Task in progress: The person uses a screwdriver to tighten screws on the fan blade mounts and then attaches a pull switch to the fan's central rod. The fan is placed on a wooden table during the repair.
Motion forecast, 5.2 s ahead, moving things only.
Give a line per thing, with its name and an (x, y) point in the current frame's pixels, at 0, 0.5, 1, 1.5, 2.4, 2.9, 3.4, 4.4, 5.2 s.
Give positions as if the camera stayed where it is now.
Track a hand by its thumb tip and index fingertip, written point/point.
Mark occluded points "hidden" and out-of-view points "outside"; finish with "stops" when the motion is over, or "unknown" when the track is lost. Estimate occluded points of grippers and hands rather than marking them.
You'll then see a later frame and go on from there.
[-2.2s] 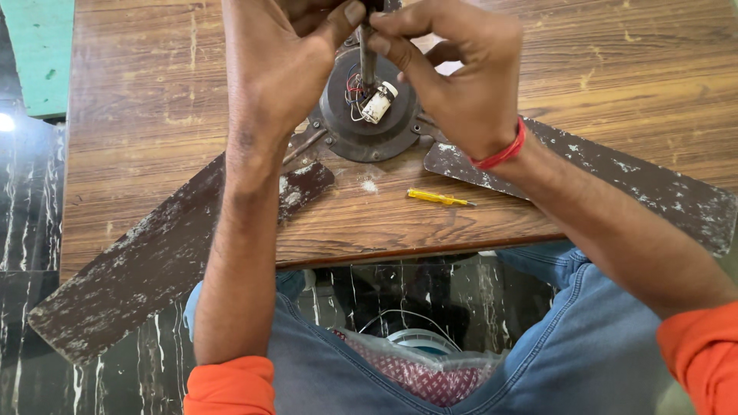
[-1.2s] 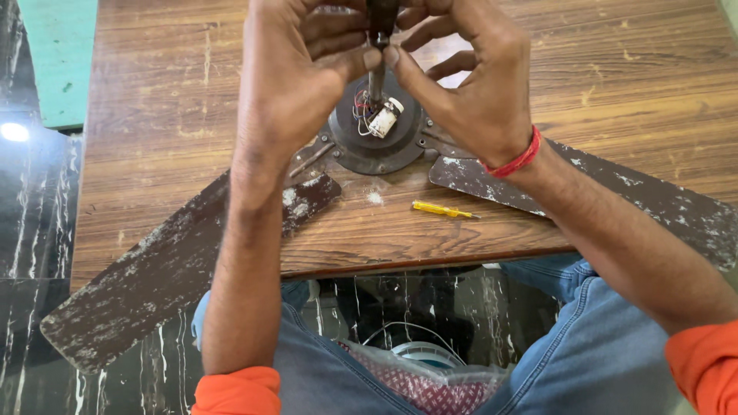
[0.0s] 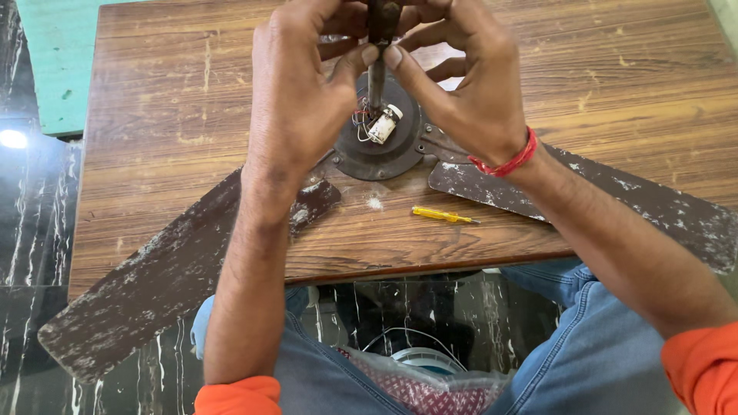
black fan rod shackle clamp: (384, 20) (388, 9) (395, 8) outside outside stops
left hand: (366, 46)/(382, 4) (367, 34)/outside (367, 28)/outside (394, 8)/outside outside outside outside outside outside
right hand: (399, 57)/(408, 18) (396, 54)/(407, 13) (392, 62)/(403, 60) (405, 50)/(434, 37) (413, 26)/(426, 28) (407, 31)/(425, 30) (409, 29)/(427, 30) (410, 32)/(424, 34) (411, 31)/(420, 38)

